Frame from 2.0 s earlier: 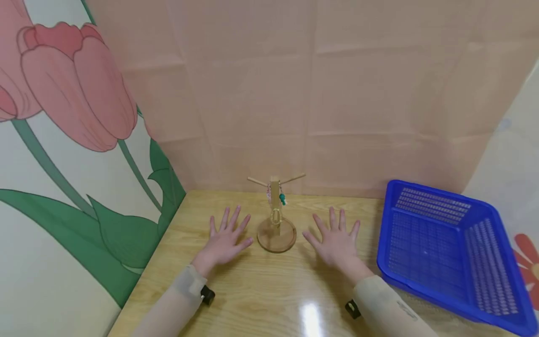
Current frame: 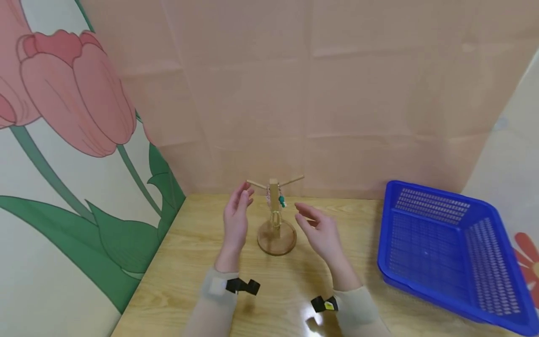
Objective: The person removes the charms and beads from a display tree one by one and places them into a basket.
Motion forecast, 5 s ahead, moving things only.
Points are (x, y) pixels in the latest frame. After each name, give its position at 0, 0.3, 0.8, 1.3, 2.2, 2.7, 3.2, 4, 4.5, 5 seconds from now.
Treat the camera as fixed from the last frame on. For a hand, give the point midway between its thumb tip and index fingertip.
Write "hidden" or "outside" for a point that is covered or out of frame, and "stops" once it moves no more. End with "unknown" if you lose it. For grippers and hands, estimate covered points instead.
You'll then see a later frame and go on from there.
green keychain charm: (282, 200) (282, 200) (282, 200) (282, 200) hidden hidden hidden (285, 197) (289, 195) (295, 195)
right hand: (306, 210) (302, 206) (300, 198) (296, 195) (290, 191) (290, 191) (292, 189) (296, 186) (302, 184) (307, 183)

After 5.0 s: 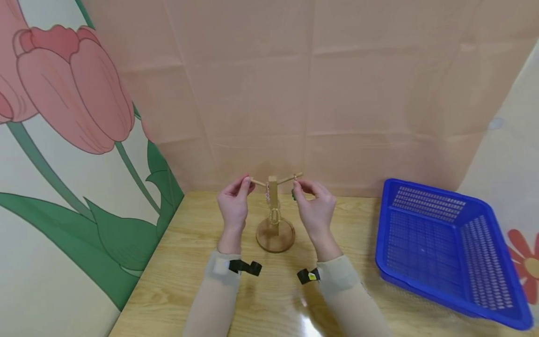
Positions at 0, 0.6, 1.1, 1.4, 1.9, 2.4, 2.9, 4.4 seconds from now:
green keychain charm: (294, 194) (300, 192) (304, 191) (312, 189) (332, 181) (352, 178) (370, 187) (400, 206)
right hand: (306, 182) (313, 180) (319, 179) (327, 176) (347, 168) (371, 164) (390, 174) (424, 195)

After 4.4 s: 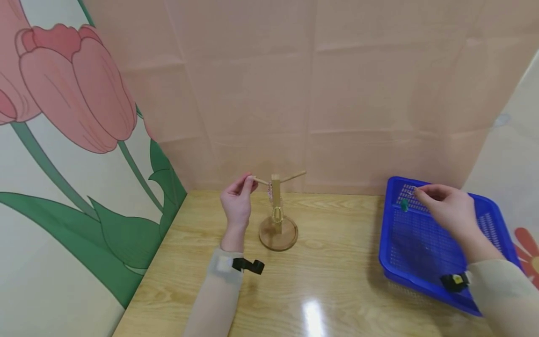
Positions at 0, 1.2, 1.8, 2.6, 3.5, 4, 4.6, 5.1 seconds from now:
green keychain charm: (404, 204) (409, 220) (411, 245) (413, 246) stops
right hand: (428, 193) (428, 209) (431, 231) (434, 235) (435, 229) (439, 225) (430, 205) (392, 197)

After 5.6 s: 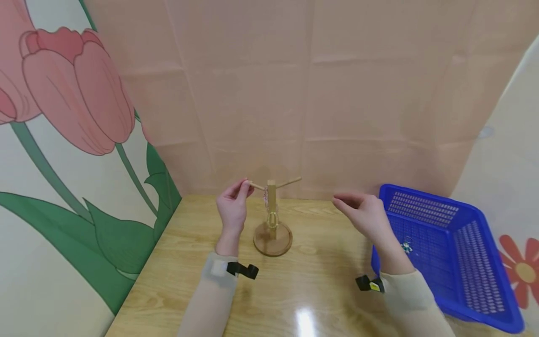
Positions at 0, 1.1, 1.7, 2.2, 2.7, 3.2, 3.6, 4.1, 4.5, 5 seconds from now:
right hand: (344, 199) (307, 212) (297, 216) (292, 216) (288, 215) stops

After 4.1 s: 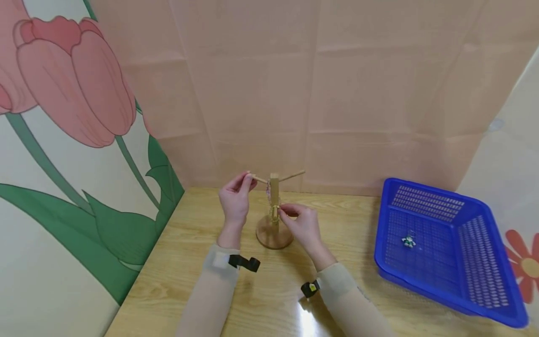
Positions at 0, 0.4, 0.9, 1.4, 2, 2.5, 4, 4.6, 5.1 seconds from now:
pale yellow bead bracelet: (275, 213) (275, 212) (275, 212) (276, 214) (276, 217) (276, 220) (295, 216) (301, 215) (303, 214)
right hand: (290, 209) (290, 208) (289, 208) (289, 210) (290, 212) (290, 214) (308, 211) (315, 208) (317, 207)

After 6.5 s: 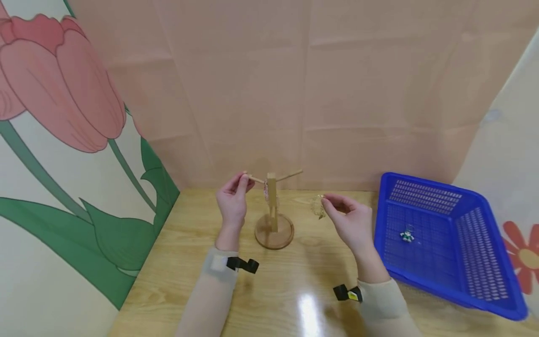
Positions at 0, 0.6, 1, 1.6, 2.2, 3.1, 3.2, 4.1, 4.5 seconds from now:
pale yellow bead bracelet: (318, 206) (348, 192) (368, 188) (388, 189) (397, 195) (403, 212) (404, 214) (397, 218) (394, 217)
right hand: (333, 199) (366, 184) (385, 180) (405, 183) (413, 189) (416, 203) (416, 206) (410, 212) (410, 212)

